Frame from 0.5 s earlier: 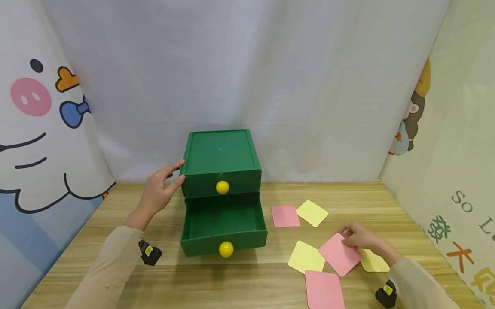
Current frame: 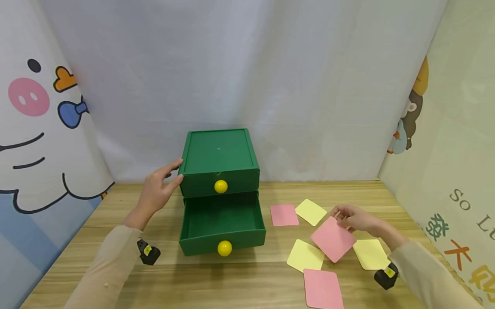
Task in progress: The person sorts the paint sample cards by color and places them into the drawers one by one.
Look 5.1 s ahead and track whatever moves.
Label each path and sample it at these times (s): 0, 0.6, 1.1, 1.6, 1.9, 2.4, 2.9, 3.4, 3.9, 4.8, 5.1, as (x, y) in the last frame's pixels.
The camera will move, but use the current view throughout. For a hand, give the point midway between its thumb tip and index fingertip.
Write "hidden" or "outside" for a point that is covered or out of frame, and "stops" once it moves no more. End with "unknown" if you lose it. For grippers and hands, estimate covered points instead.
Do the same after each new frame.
pink paint sample card: (333, 239) (297, 212) (254, 204) (238, 208) (237, 218) (238, 221) (243, 224) stops
right hand: (325, 218) (293, 191) (258, 184) (242, 189) (239, 200) (245, 205) (250, 206) (263, 202) (297, 236) (317, 283) (316, 277)

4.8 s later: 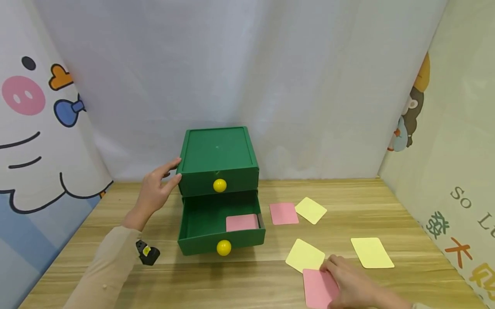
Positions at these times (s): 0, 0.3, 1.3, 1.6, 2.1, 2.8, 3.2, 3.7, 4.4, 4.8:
pink paint sample card: (321, 289) (321, 288) (280, 222) (252, 208) (225, 216) (219, 224) stops
right hand: (317, 282) (316, 276) (282, 201) (257, 190) (233, 197) (227, 210) (228, 209) (246, 197) (283, 201) (282, 206)

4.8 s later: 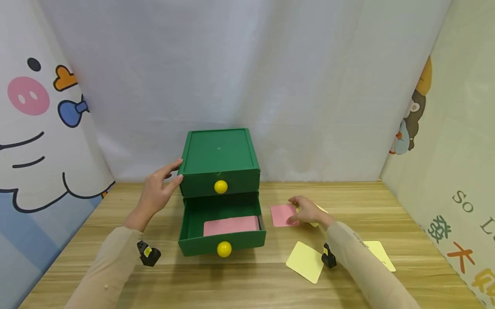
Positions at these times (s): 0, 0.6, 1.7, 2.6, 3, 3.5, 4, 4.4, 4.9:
pink paint sample card: (284, 215) (285, 216) (292, 208) (255, 203) (231, 213) (209, 223) (203, 228) stops
right hand: (283, 208) (282, 211) (294, 194) (260, 184) (239, 192) (221, 204) (216, 211) stops

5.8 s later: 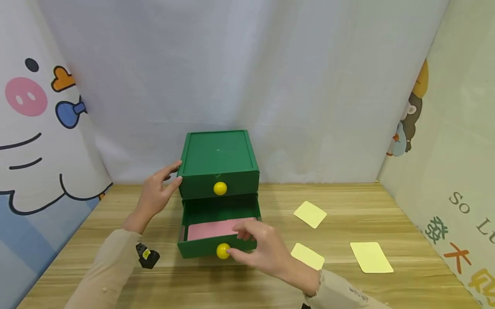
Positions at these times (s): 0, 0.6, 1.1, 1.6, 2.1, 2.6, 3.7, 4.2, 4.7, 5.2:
green drawer with yellow knob: (222, 244) (222, 244) (222, 241) (223, 230) (222, 220) (221, 211) (221, 206) stops
green drawer with yellow knob: hidden hidden hidden hidden hidden (219, 226) (219, 226) (222, 224) (222, 227) (223, 242)
right hand: (228, 237) (224, 250) (222, 245) (223, 233) (222, 222) (221, 214) (223, 214) (223, 223) (223, 228) (224, 244)

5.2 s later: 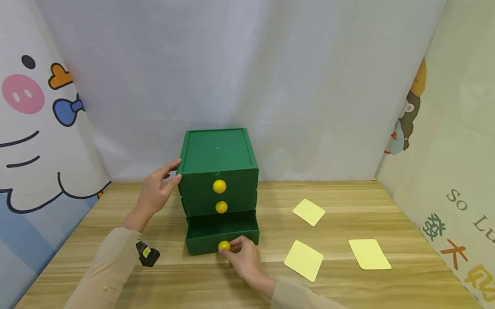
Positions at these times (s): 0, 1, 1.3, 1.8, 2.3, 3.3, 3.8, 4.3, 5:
green drawer with yellow knob: (223, 240) (224, 255) stops
yellow paint sample card: (304, 260) (304, 260) (304, 260) (304, 260) (304, 260) (302, 261) (302, 257) (286, 227) (247, 224)
right hand: (223, 242) (225, 257) (225, 258) (243, 242) (288, 229) (300, 250) (302, 238) (287, 210) (252, 207)

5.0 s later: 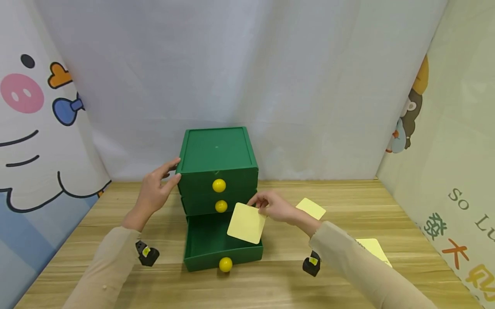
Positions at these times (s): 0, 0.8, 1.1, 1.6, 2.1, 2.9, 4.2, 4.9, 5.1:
yellow paint sample card: (247, 223) (244, 238) (244, 239) (240, 241) stops
yellow paint sample card: (374, 250) (374, 250) (374, 250) (374, 250) (373, 251) (371, 253) (335, 239) (266, 224) (254, 225)
right hand: (252, 206) (244, 222) (245, 223) (248, 219) (280, 209) (352, 241) (331, 219) (270, 205) (258, 206)

